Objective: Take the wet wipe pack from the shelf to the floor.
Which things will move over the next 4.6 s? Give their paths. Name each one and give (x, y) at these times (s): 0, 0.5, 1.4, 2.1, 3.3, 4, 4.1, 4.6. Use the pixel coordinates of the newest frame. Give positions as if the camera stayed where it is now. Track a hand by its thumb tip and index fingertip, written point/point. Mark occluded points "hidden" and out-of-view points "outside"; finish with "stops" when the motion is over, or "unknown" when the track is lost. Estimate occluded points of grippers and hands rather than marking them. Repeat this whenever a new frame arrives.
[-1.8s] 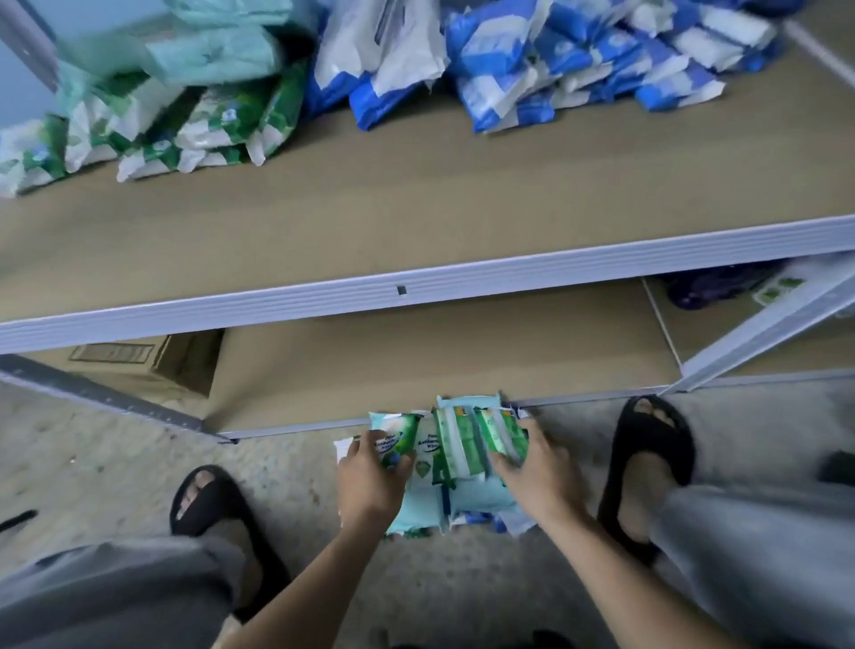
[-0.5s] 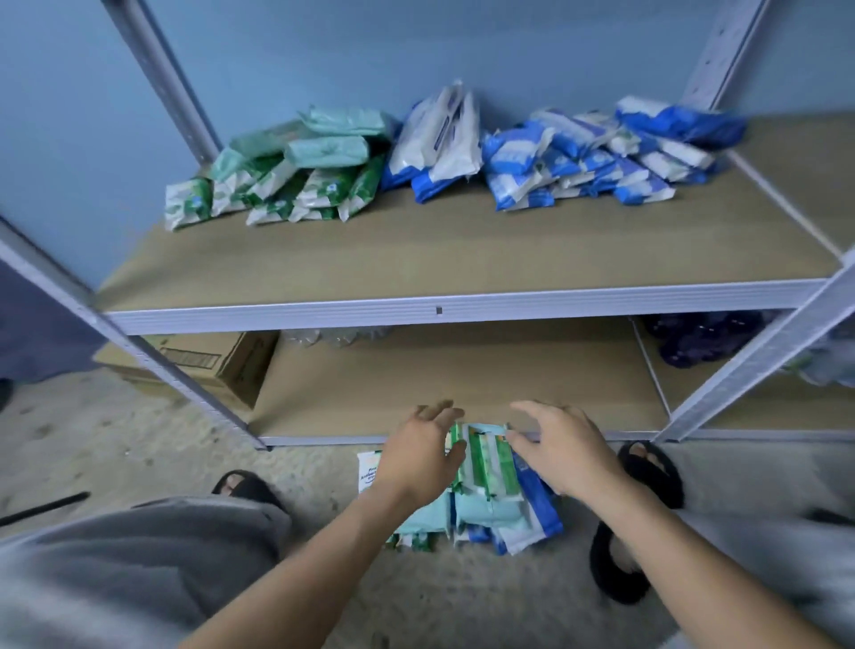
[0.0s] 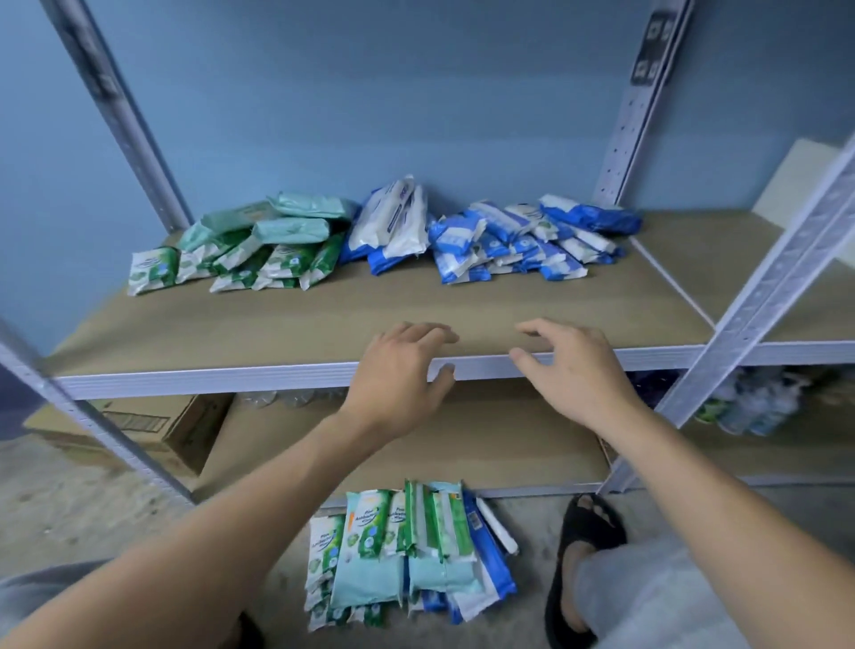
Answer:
blue wipe pack with white seam: (457, 234) (457, 234) (457, 234) (444, 292) (457, 299) (408, 424) (393, 449) (381, 516)
blue wipe pack with white seam: (561, 266) (561, 266) (555, 268) (575, 309) (545, 310) (466, 421) (461, 448) (484, 532)
blue wipe pack with white seam: (460, 265) (460, 265) (462, 264) (432, 318) hidden (429, 308) stops
left hand: (445, 367)/(449, 340) (451, 301)/(443, 282) (444, 277)/(443, 265) (404, 329)/(428, 315) (465, 314)/(468, 277) (411, 457)/(408, 431) (396, 479)/(392, 457) (384, 521)/(377, 505)
right hand: (518, 345)/(517, 323) (561, 301)/(566, 280) (587, 282)/(576, 266) (611, 335)/(579, 309) (553, 318)/(557, 290) (473, 460)/(475, 399) (469, 477)/(469, 423) (485, 539)/(493, 515)

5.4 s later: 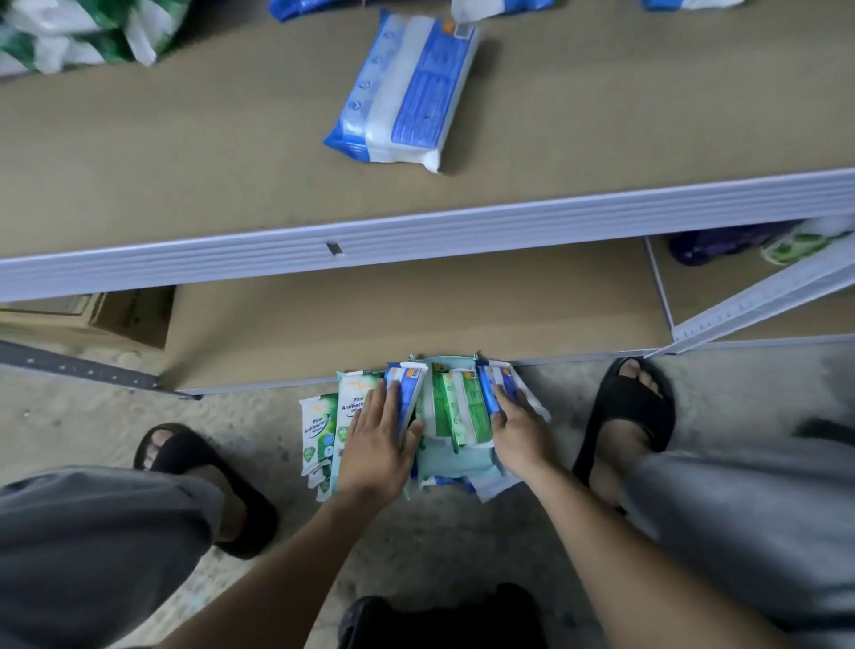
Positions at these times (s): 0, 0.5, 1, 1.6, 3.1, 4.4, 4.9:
blue wipe pack with white seam: (405, 90) (405, 90) (405, 90) (405, 90) (425, 94) (424, 98) (361, 304)
blue wipe pack with white seam: outside outside outside outside outside (611, 151) (458, 357)
left hand: (419, 417)/(389, 379) (419, 436)/(403, 403) (430, 423)/(420, 370) (470, 131)/(418, 26) (453, 128)/(414, 39) (420, 146)/(425, 43) (323, 425)/(350, 344)
right hand: (500, 407)/(499, 380) (490, 415)/(493, 383) (575, 379)/(581, 303) (746, 113)/(768, 38) outside (628, 213)/(688, 155) (443, 446)/(450, 353)

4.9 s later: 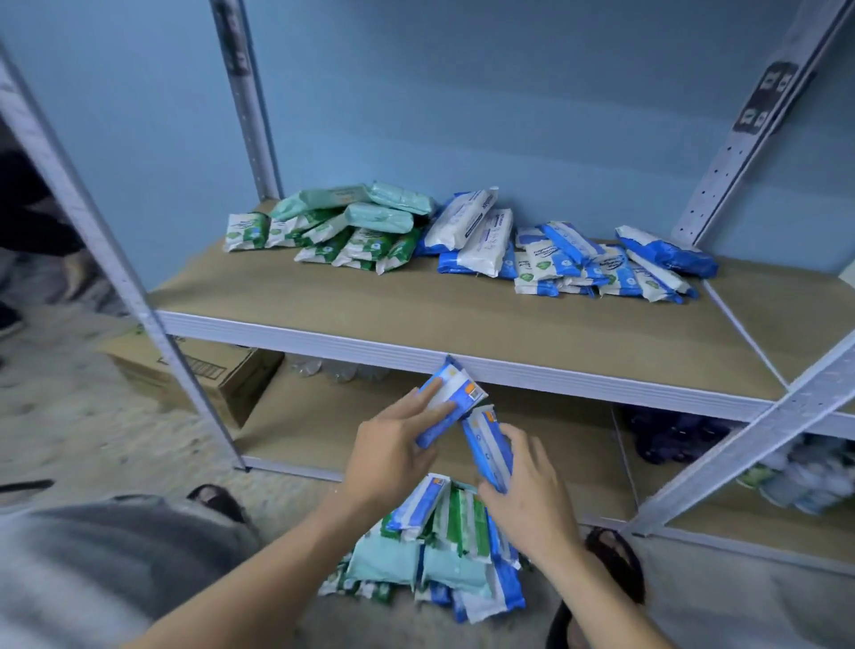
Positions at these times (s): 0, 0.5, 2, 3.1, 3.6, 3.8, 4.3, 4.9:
blue wipe pack with white seam: (448, 399) (324, 509) (316, 530) (316, 519) stops
blue wipe pack with white seam: (489, 447) (416, 487) (380, 494) stops
green wipe pack with white seam: (327, 229) (327, 229) (327, 229) (327, 229) (327, 229) (327, 229) (321, 244) (300, 256)
green and white wipe pack: (398, 252) (398, 252) (398, 252) (398, 252) (398, 252) (396, 256) (398, 257) (398, 269)
green and white wipe pack: (319, 250) (319, 250) (319, 250) (319, 250) (319, 250) (321, 251) (311, 269) (289, 282)
left hand: (425, 447)/(456, 403) (316, 521)/(322, 488) (302, 490)/(304, 480) (294, 294)/(295, 283) (304, 258)/(299, 250) (305, 258)/(297, 250) (295, 268)/(295, 257) (257, 271)/(270, 256)
right hand: (481, 480)/(495, 427) (403, 501)/(419, 468) (363, 477)/(382, 464) (386, 284)/(398, 271) (395, 263)/(403, 247) (403, 261)/(407, 255) (407, 262)/(410, 265) (419, 281)/(416, 284)

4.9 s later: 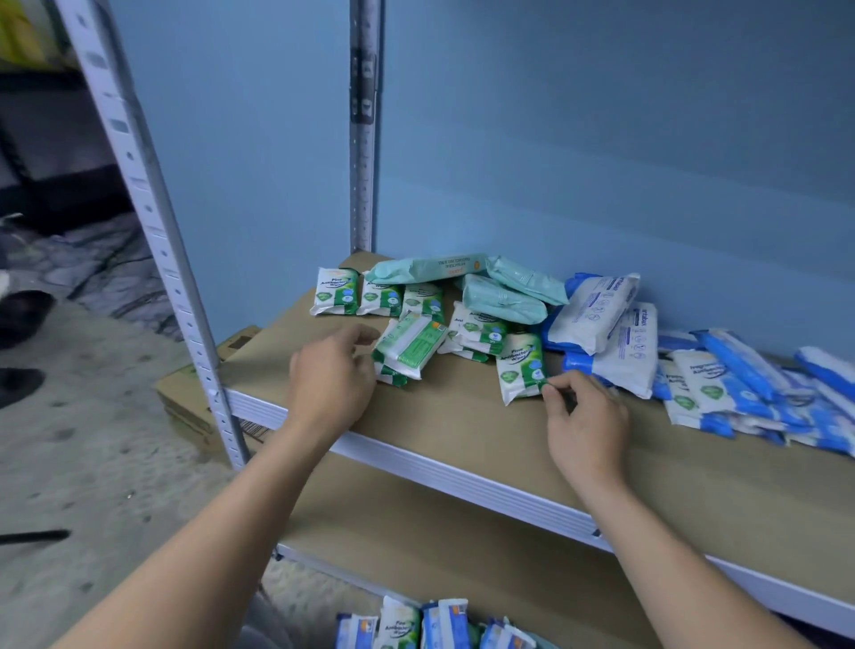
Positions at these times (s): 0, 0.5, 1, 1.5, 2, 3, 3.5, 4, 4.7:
blue wipe pack with white seam: (446, 625) (446, 625) (446, 625) (446, 625) (446, 625) (446, 625) (446, 625) (431, 619) (412, 583)
green wipe pack with white seam: (410, 343) (423, 340) (430, 337) (425, 402) (459, 543) (403, 622) (403, 630) (401, 636) (400, 644)
green and white wipe pack: (520, 367) (530, 379) (530, 386) (525, 405) (543, 525) outside outside stops
left hand: (358, 356)/(374, 336) (427, 347)/(412, 316) (432, 357)/(426, 324) (425, 433)/(430, 391) (470, 598)/(469, 546) (416, 634)/(417, 628) (404, 634)/(409, 623) outside/(423, 636) (492, 574)/(490, 543)
right hand: (553, 393)/(551, 398) (516, 408)/(524, 378) (531, 407)/(549, 373) (546, 434)/(547, 402) (576, 629)/(584, 562) outside outside outside (614, 599)/(615, 555)

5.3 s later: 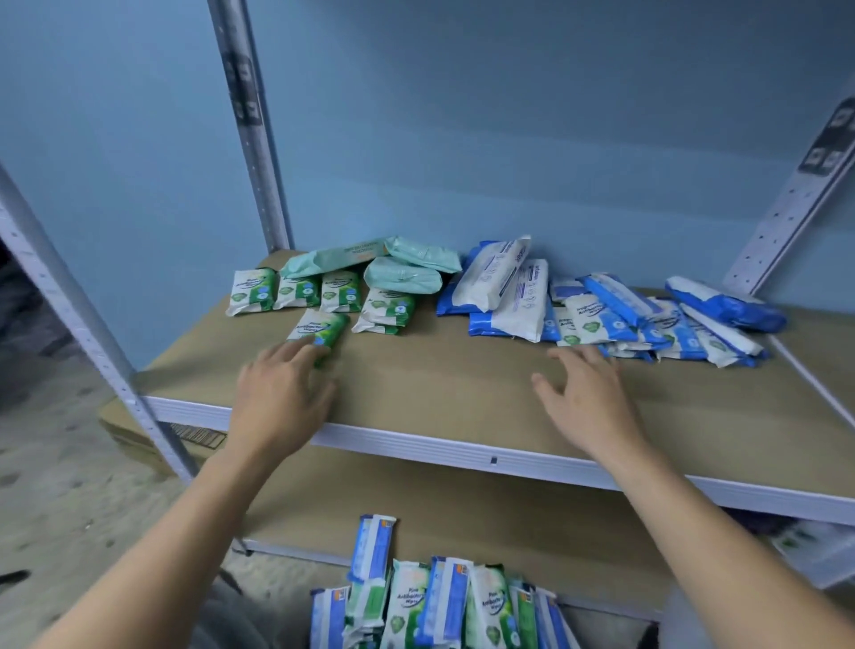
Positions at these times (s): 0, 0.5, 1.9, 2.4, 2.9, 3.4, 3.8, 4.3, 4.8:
green and white wipe pack: (315, 331) (329, 331) (330, 362) (376, 460) (452, 640) (513, 601) (539, 600) (534, 614) outside
blue and white wipe pack: (597, 318) (585, 310) (565, 367) (556, 463) outside (583, 645) (586, 648) (591, 636) outside
left hand: (329, 383)/(322, 358) (345, 342)/(327, 319) (339, 378)/(335, 349) (386, 498)/(386, 446) outside/(458, 622) (514, 622)/(516, 586) (546, 638)/(543, 601) outside/(543, 620) (567, 635)/(565, 594)
right hand: (538, 374)/(552, 354) (568, 340)/(587, 327) (563, 387)/(572, 358) (559, 518)/(567, 462) outside/(586, 640) outside/(591, 647) outside outside (629, 630)/(625, 605)

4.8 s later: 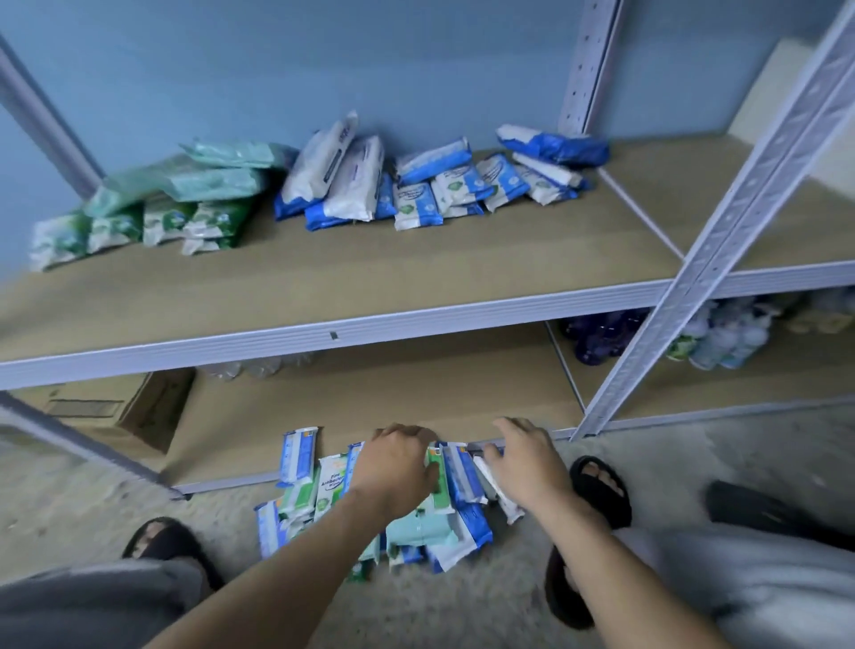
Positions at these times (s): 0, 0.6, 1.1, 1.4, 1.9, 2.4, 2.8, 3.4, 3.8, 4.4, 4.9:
blue and white wipe pack: (417, 206) (417, 206) (417, 206) (417, 204) (417, 210) (402, 256) (395, 270) (405, 267) (400, 318) (397, 444) (413, 451)
blue and white wipe pack: (461, 186) (461, 186) (461, 186) (460, 185) (461, 189) (470, 253) (477, 266) (463, 260) (465, 309) (483, 446) (485, 461)
left hand: (436, 458)/(437, 430) (410, 289)/(415, 269) (405, 224)/(404, 206) (398, 222)/(404, 210) (393, 228)/(404, 216) (368, 280)/(382, 266) (371, 254)/(371, 239) (418, 272)/(401, 235) (408, 349)/(402, 295) (404, 466)/(397, 427) (419, 464)/(414, 432)
right hand: (491, 440)/(493, 424) (500, 259)/(502, 248) (482, 200)/(492, 176) (480, 193)/(484, 181) (479, 210)/(478, 209) (500, 270)/(499, 273) (482, 252)/(492, 238) (459, 272)/(468, 250) (465, 351)/(468, 301) (488, 465)/(486, 431) (489, 474)/(493, 459)

